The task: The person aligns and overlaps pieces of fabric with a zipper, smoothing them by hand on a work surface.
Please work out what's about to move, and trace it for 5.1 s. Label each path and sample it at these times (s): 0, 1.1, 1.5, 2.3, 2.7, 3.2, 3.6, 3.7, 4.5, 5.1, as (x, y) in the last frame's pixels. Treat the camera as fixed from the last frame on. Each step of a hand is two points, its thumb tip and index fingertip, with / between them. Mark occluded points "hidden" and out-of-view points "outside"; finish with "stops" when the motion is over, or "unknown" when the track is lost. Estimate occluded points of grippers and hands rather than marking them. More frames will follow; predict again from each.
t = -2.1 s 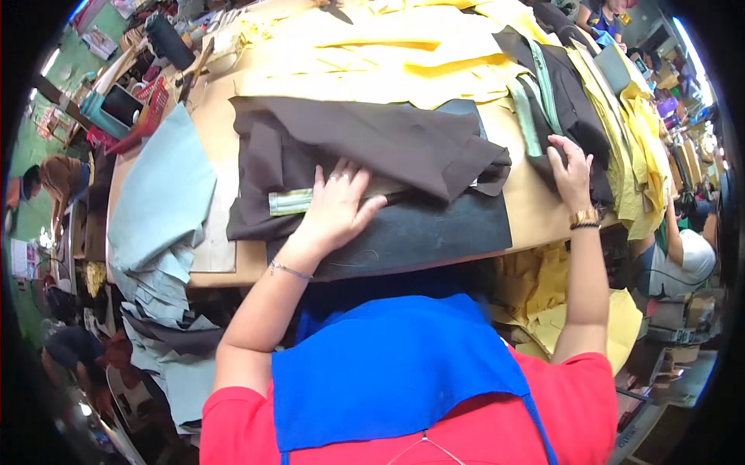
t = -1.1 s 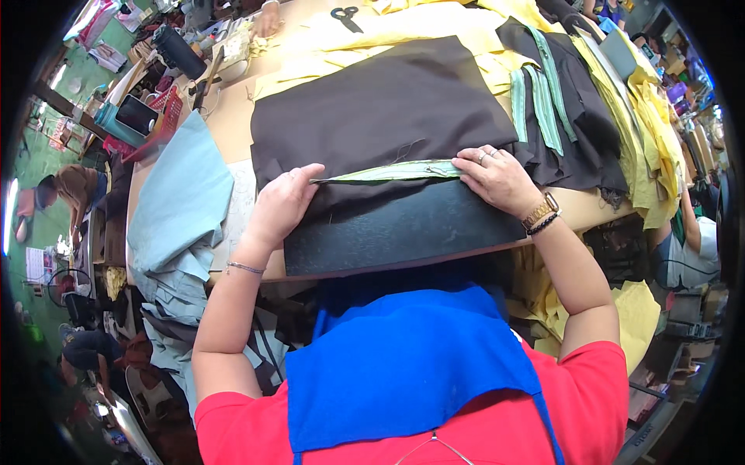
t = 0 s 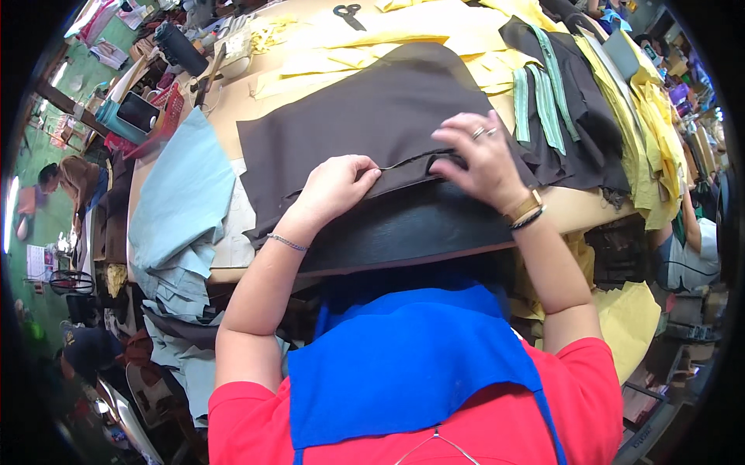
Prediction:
dark brown fabric panel with green zipper: (375, 134) (396, 141) (395, 140) (386, 99) (372, 107) (382, 125) (381, 122) (381, 123) (393, 121) (403, 114)
left hand: (376, 173)/(371, 173) (396, 177)/(387, 180) (402, 191)/(393, 187) (251, 46)/(270, 26) (294, 188)/(316, 181) (381, 225)/(378, 180) (442, 213)/(430, 168) (443, 207)/(433, 169) (453, 169)/(444, 164) (436, 164)/(436, 159)
right hand: (438, 164)/(440, 139) (418, 211)/(417, 214) (436, 182)/(436, 170) (488, 30)/(484, 18) (477, 156)/(463, 151) (471, 177)/(469, 162) (453, 177)/(451, 161) (452, 179)/(449, 162) (461, 167)/(468, 157) (456, 170)/(464, 163)

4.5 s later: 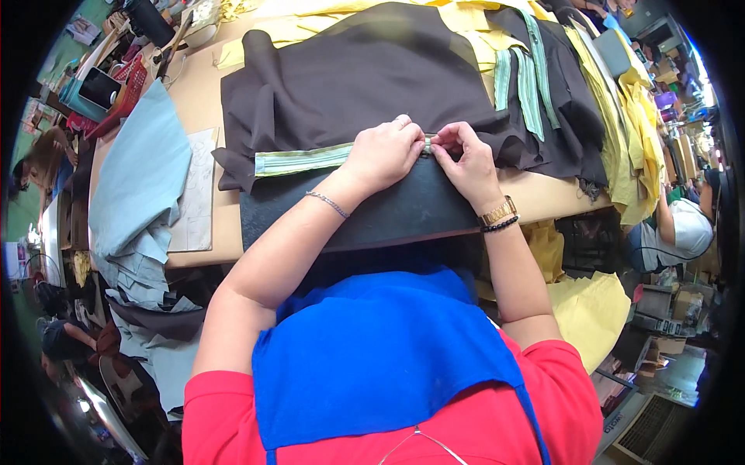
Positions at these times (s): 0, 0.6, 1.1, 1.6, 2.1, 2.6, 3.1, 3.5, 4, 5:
light blue fabric piece: (142, 169) (142, 169) (142, 169) (142, 169) (142, 169) (142, 169) (145, 169) (136, 175) (155, 77) (358, 89)
left hand: (425, 146)/(416, 141) (407, 141)/(407, 135) (375, 166)/(379, 148) (376, 197)/(375, 152) (374, 203)/(370, 151) (287, 183)/(275, 135) (113, 201)/(102, 206) (77, 160)/(72, 156) (133, 9)/outside (186, 166)/(170, 149)
right hand: (434, 145)/(441, 135) (428, 148)/(437, 141) (423, 162)/(427, 142) (391, 146)/(387, 130) (429, 128)/(431, 122) (443, 177)/(449, 130) (453, 164)/(460, 132) (458, 165)/(462, 138) (458, 127)/(463, 101) (560, 51)/(550, 35)

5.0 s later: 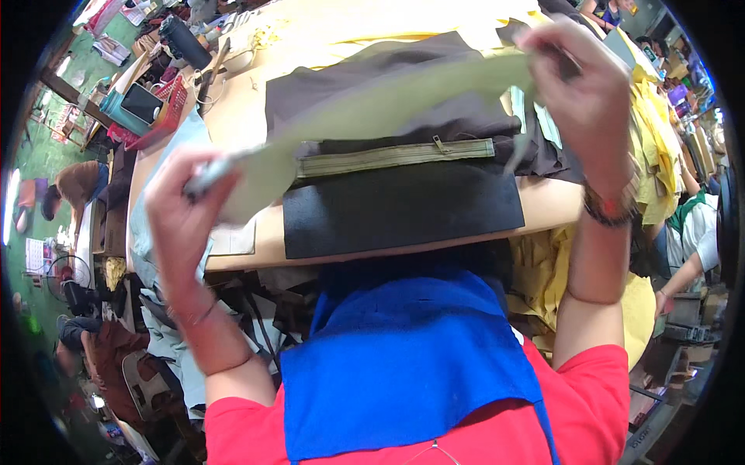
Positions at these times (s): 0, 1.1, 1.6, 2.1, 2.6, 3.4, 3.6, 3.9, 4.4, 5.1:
light blue fabric piece: (378, 102) (395, 232) (396, 215) (394, 215) (395, 215) (404, 211) (405, 212) (404, 211) (401, 212) (397, 208)
left hand: (232, 172)/(217, 157) (384, 201)/(381, 193) (376, 167)/(368, 167) (377, 164)/(367, 166) (377, 165)/(367, 166) (432, 210)/(412, 161) (433, 213)/(413, 163) (433, 214)/(415, 164) (439, 212)/(418, 162) (454, 211)/(437, 157)
right hand: (543, 49)/(532, 37) (434, 189)/(432, 176) (416, 161)/(422, 157) (415, 160)/(423, 159) (416, 161)/(423, 160) (442, 154)/(450, 152) (443, 156)/(450, 154) (442, 154)/(452, 154) (440, 153)/(452, 153) (467, 154)/(471, 154)

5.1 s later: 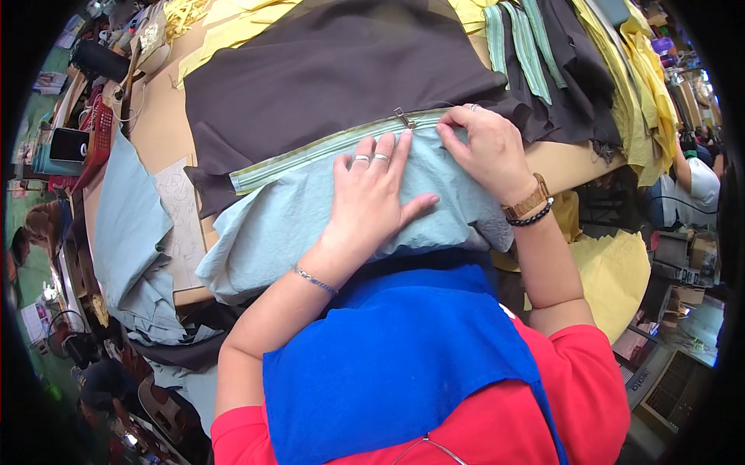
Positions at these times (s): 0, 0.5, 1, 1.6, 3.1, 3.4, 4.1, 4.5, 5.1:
light blue fabric piece: (363, 198) (364, 200) (369, 198) (376, 200) (375, 197) (375, 199) (373, 199) (372, 197) (353, 208)
left hand: (433, 198)/(404, 133) (435, 197)/(409, 134) (452, 196)/(422, 132) (450, 198)/(422, 132) (452, 197)/(427, 131) (452, 196)/(427, 131) (453, 197)/(428, 130) (453, 196)/(428, 130) (307, 181)/(296, 163)
right hand: (442, 126)/(448, 125) (439, 127)/(447, 125) (471, 130)/(465, 122) (471, 160)/(473, 139) (464, 123)/(472, 122) (464, 127)/(470, 126) (470, 121)/(475, 116) (472, 120)/(474, 112) (357, 198)/(351, 158)

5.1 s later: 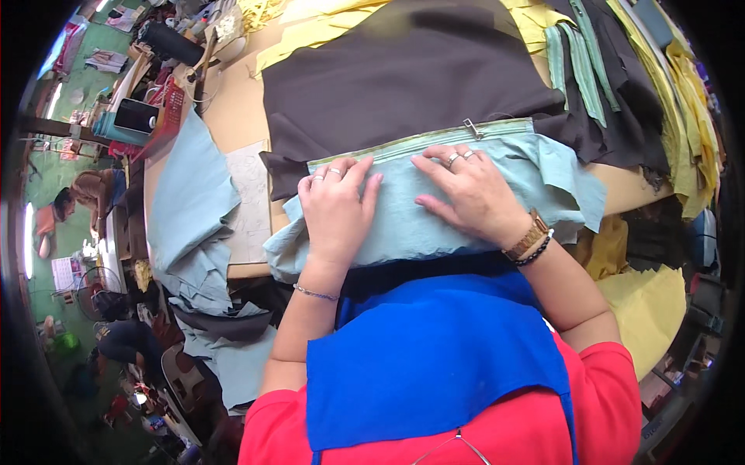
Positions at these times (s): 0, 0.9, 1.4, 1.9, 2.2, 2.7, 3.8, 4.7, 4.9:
light blue fabric piece: (419, 207) (419, 207) (417, 206) (418, 208) (420, 207) (423, 207) (432, 213) stops
left hand: (379, 177)/(370, 159) (376, 159)/(375, 155) (366, 156)/(360, 153) (334, 136)/(339, 144) (332, 173)/(322, 161) (384, 190)/(365, 180) (377, 182)/(368, 176) (385, 163)/(382, 162) (384, 162)/(376, 162)

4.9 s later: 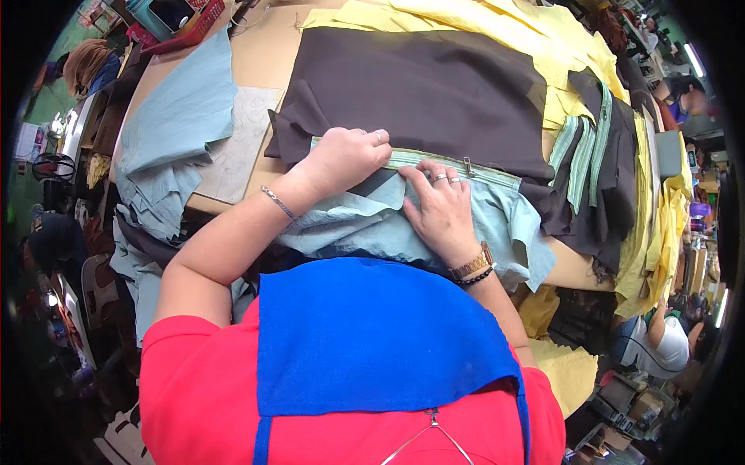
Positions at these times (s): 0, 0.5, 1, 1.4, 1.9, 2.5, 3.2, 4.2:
left hand: (382, 159)/(375, 156) (376, 193)/(365, 181) (344, 164)/(341, 158) (346, 160)/(338, 155) (348, 158)/(340, 151) (348, 158)/(336, 152) (366, 172)/(357, 160) (357, 161)/(347, 158)

